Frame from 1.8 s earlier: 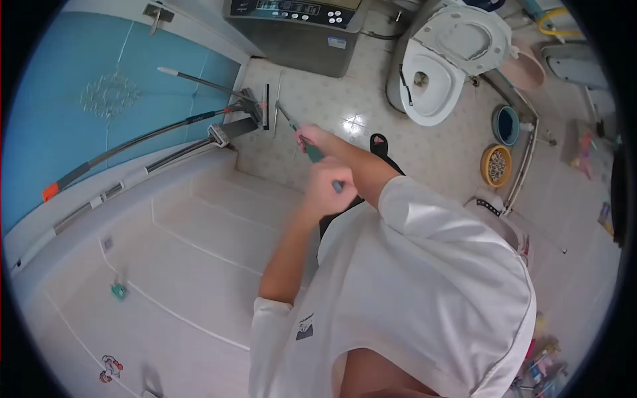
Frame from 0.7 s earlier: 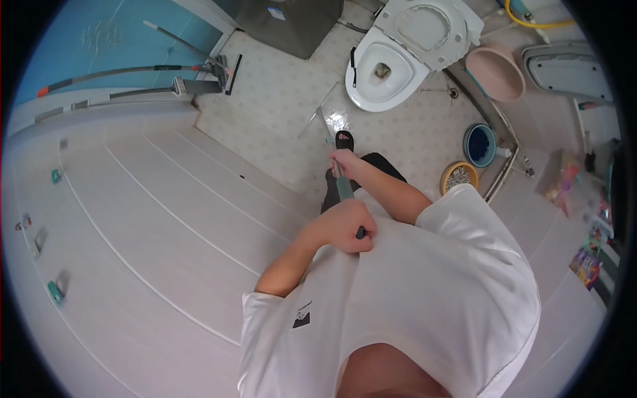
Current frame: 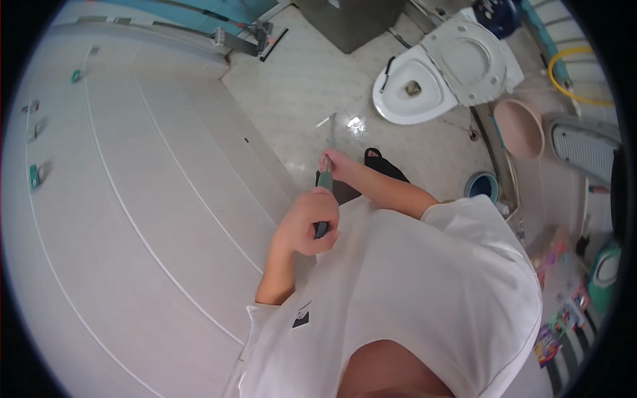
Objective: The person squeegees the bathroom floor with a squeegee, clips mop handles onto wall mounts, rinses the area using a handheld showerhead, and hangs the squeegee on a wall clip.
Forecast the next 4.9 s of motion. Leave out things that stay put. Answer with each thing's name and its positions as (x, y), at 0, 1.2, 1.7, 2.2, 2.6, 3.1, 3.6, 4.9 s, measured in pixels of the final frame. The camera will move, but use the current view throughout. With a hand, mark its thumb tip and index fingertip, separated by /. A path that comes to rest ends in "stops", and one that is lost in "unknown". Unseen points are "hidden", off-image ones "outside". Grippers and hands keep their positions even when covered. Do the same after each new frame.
floor squeegee with teal grip: (328, 157) (221, 92) (297, 150) (343, 205) (356, 241) (280, 166) (244, 123) (377, 243)
left hand: (334, 234)/(325, 228) (227, 142)/(221, 139) (336, 218)/(329, 215) (388, 282)/(381, 281) (391, 312)/(383, 311) (305, 234)/(296, 221) (258, 167)/(263, 168) (411, 281)/(417, 282)
right hand: (321, 152)/(323, 153) (234, 104)/(236, 108) (300, 154)/(302, 157) (342, 202)/(343, 203) (352, 228)/(353, 229) (286, 164)/(287, 167) (250, 133)/(256, 126) (376, 238)/(372, 231)

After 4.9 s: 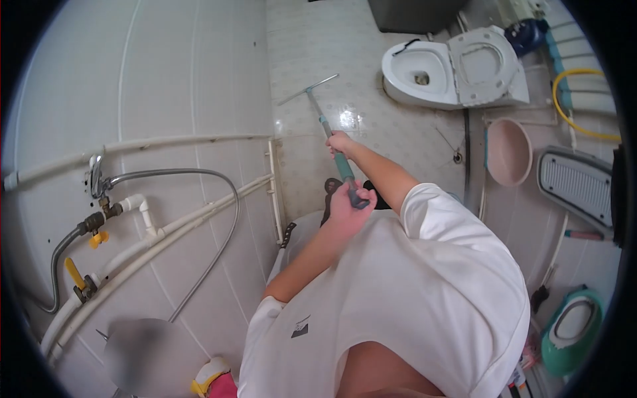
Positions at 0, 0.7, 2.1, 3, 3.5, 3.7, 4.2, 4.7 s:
floor squeegee with teal grip: (328, 132) (421, 165) (376, 167) (460, 190) (435, 146) (436, 164) (473, 190) (474, 185)
left hand: (350, 185)/(359, 184) (452, 210)/(454, 212) (413, 203)/(411, 206) (481, 225)/(474, 230) (442, 183)/(436, 189) (439, 206)/(433, 209) (476, 229)/(470, 233) (471, 223)/(466, 226)
right hand: (327, 144)/(326, 138) (400, 160)/(397, 162) (365, 166)/(363, 169) (441, 181)/(441, 179) (413, 144)/(415, 140) (415, 163)/(416, 158) (451, 184)/(453, 181) (453, 186)/(457, 177)

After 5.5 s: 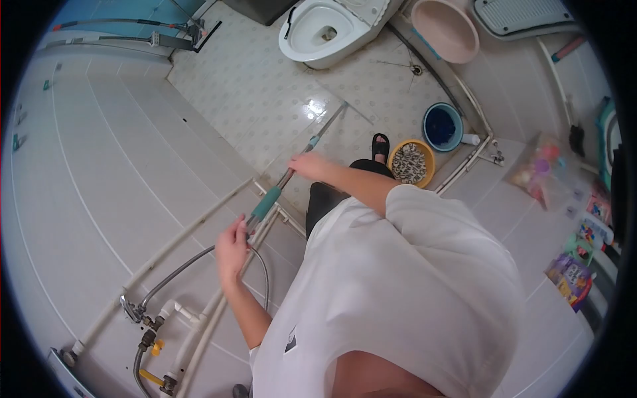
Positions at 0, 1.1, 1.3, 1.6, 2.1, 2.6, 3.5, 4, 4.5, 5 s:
floor squeegee with teal grip: (304, 154) (342, 127) (315, 140) (277, 158) (331, 97) (379, 57) (285, 62) (292, 90) (332, 38) (317, 35)
left hand: (244, 223)/(243, 215) (291, 174)/(284, 172) (245, 193)/(241, 191) (211, 214)/(209, 214) (268, 127)/(264, 125) (329, 62)/(326, 66) (253, 6)/(258, 9) (291, 25)/(284, 23) outside outside
right hand: (297, 171)/(294, 168) (331, 141)/(331, 139) (298, 156)/(297, 154) (263, 176)/(261, 174) (317, 114)/(315, 111) (362, 73)/(365, 69) (281, 73)/(283, 74) (291, 91)/(292, 93) (326, 41)/(325, 40) (309, 40)/(313, 41)

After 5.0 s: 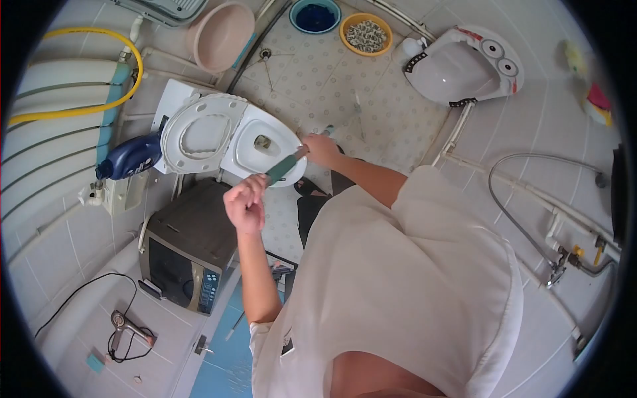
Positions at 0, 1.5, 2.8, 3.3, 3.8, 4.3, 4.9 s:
floor squeegee with teal grip: (317, 140) (300, 218) (308, 107) (349, 66) (459, 34) (389, 10) outside
left hand: (248, 193)/(248, 204) (312, 262)/(305, 263) (343, 161)/(328, 145) (386, 101)/(386, 106) (463, 65)/(468, 67) (416, 39)/(420, 41) (359, 23)/(364, 25)
right hand: (306, 151)/(306, 147) (304, 187)/(304, 177) (319, 128)/(310, 126) (351, 107)/(344, 97) (432, 73)/(423, 69) (374, 44)/(381, 52) (332, 40)/(325, 38)

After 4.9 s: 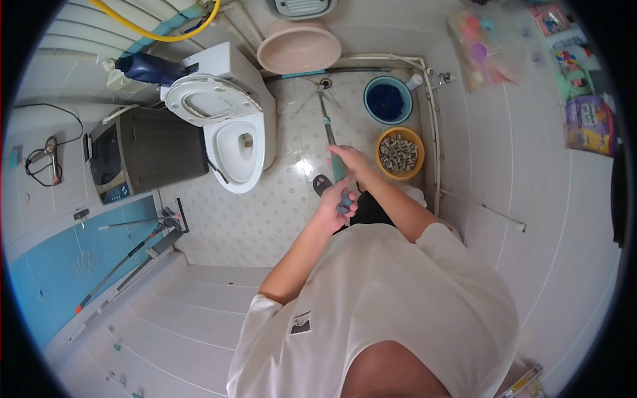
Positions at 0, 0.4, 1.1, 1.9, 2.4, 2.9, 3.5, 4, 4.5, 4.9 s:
floor squeegee with teal grip: (330, 136) (377, 77) hidden outside outside outside (188, 86) (188, 86) hidden hidden
left hand: (347, 180)/(350, 183) (346, 156)/(348, 161) (393, 79)/(385, 64) outside outside (347, 9)/(338, 3) (231, 212)/(228, 203) (196, 283)/(194, 277) (162, 308)/(162, 304) (131, 317)/(133, 315)
right hand: (330, 160)/(329, 151) (332, 142)/(335, 136) (368, 86)/(366, 80) (381, 10)/(385, 13) outside (387, 11)/(392, 10) (253, 129)/(254, 129) (185, 213)/(188, 213) (139, 255)/(142, 254) (119, 280)/(121, 280)

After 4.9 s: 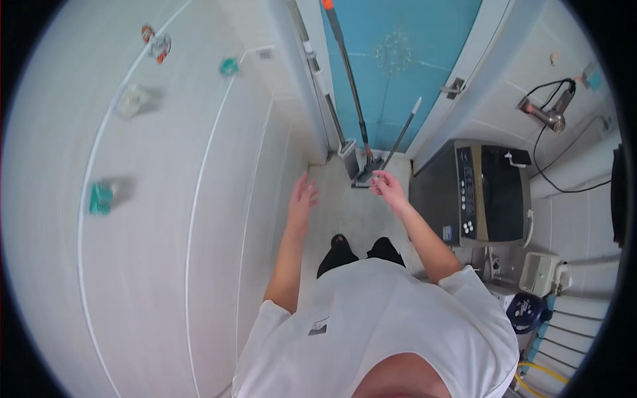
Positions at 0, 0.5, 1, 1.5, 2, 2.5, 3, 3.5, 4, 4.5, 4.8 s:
flat mop with white and steel handle: (323, 88) (323, 88) (323, 98) (311, 125) (256, 168) (179, 206) (151, 212) (140, 205) (135, 207) (148, 210) (151, 211)
left hand: (310, 187)/(306, 176) (310, 83)/(302, 79) (316, 58)/(309, 57) (301, 93)/(290, 89) (263, 184)/(247, 177) (197, 220)/(207, 217) (164, 216)/(177, 215) (145, 205)/(159, 206) (143, 205)/(155, 206) (159, 209)/(169, 210) (163, 212)/(171, 211)
right hand: (377, 177)/(373, 173) (337, 97)/(339, 88) (318, 87)/(319, 80) (294, 119)/(293, 116) (229, 175)/(234, 167) (129, 202)/(110, 182) (107, 206)/(86, 190) (102, 203)/(85, 184) (100, 203)/(82, 176) (120, 208)/(94, 173) (134, 210)/(108, 177)

